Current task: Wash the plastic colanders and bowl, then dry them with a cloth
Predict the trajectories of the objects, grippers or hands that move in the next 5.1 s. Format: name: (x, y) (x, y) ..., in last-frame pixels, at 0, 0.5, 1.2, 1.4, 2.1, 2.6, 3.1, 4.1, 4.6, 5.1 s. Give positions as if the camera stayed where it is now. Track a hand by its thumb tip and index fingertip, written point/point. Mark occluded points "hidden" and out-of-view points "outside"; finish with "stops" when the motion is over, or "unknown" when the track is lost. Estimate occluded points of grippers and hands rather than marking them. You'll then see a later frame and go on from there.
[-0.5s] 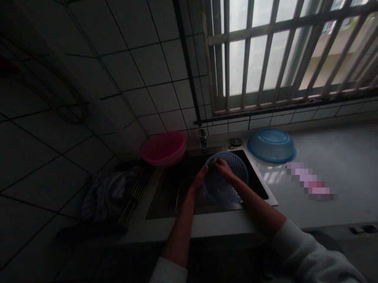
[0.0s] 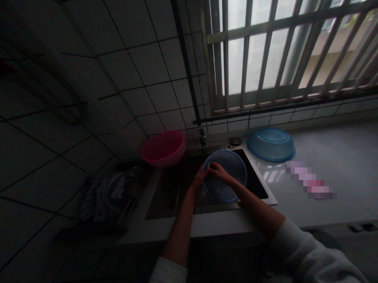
small green scrubbing sponge: (208, 167) (205, 178) (206, 173) (214, 163) (220, 158) (205, 174) (207, 172) (220, 157) (208, 166) (204, 177)
right hand: (208, 170)/(207, 168) (206, 182)/(204, 179) (206, 177)/(204, 176) (212, 163)/(211, 162) (216, 160)/(215, 158) (207, 177)/(205, 176) (208, 175)/(205, 173) (216, 159)/(215, 157) (208, 171)/(206, 168) (204, 181)/(201, 177)

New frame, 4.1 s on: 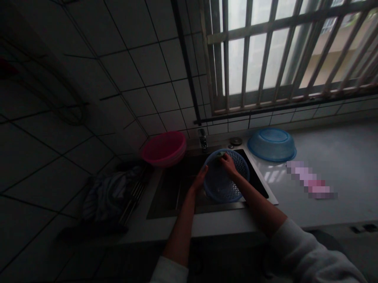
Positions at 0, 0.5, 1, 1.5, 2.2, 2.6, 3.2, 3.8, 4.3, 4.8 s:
small green scrubbing sponge: (220, 157) (208, 166) (204, 177) (204, 180) (206, 171) (207, 171) (205, 174) (208, 168) (204, 177) (204, 178)
right hand: (216, 159)/(215, 157) (208, 171)/(206, 168) (204, 181)/(201, 177) (205, 180)/(203, 178) (205, 175)/(203, 173) (206, 175)/(204, 172) (205, 177)/(203, 176) (207, 173)/(206, 171) (203, 182)/(201, 179) (203, 183)/(201, 181)

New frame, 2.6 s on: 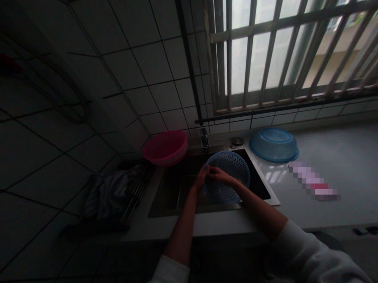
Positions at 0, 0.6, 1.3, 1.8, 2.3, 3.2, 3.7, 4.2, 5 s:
small green scrubbing sponge: (208, 171) (206, 173) (209, 168) (206, 176) (205, 178) (213, 162) (219, 159) (211, 165) (223, 159)
right hand: (208, 174)/(205, 172) (206, 177)/(205, 175) (209, 173)/(207, 170) (205, 181)/(202, 179) (205, 182)/(202, 180) (212, 165)/(210, 163) (214, 160)/(214, 159) (210, 168)/(209, 166) (221, 160)/(219, 159)

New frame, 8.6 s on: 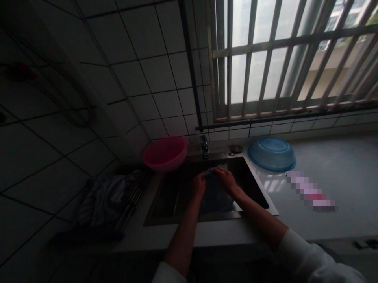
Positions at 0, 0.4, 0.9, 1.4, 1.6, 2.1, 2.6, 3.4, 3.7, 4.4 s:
blue perforated plastic colander: (215, 191) (212, 186) (213, 188) (214, 190) (212, 186) (212, 183) (214, 189) (212, 187) (212, 187) (214, 192)
small green scrubbing sponge: (213, 170) (224, 165) (218, 168) (213, 167) (223, 167) (226, 163) (219, 165) (224, 168) (223, 167) (220, 164)
left hand: (204, 177)/(207, 172) (195, 174)/(197, 170) (200, 176)/(203, 170) (202, 177)/(206, 170) (197, 174)/(199, 170) (197, 174)/(198, 169) (199, 175)/(200, 169) (197, 173)/(198, 171) (197, 175)/(198, 171) (198, 176)/(199, 174)
right hand: (217, 173)/(212, 171) (225, 169)/(221, 167) (221, 171)/(216, 170) (218, 173)/(213, 173) (224, 169)/(221, 170) (226, 167)/(222, 168) (221, 171)/(216, 171) (225, 170)/(222, 171) (223, 170)/(220, 170) (219, 172)/(219, 167)

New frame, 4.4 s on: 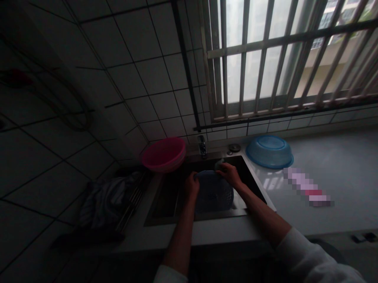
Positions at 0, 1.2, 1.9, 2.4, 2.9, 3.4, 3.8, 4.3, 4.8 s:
small green scrubbing sponge: (219, 164) (211, 171) (218, 167) (212, 169) (210, 169) (211, 170) (221, 167) (220, 164) (214, 167)
right hand: (218, 172)/(217, 167) (213, 175)/(209, 175) (218, 171)/(215, 170) (216, 172)/(211, 171) (214, 174)/(209, 173) (216, 174)/(210, 173) (222, 168)/(219, 168) (221, 168)/(218, 168) (217, 171)/(212, 170)

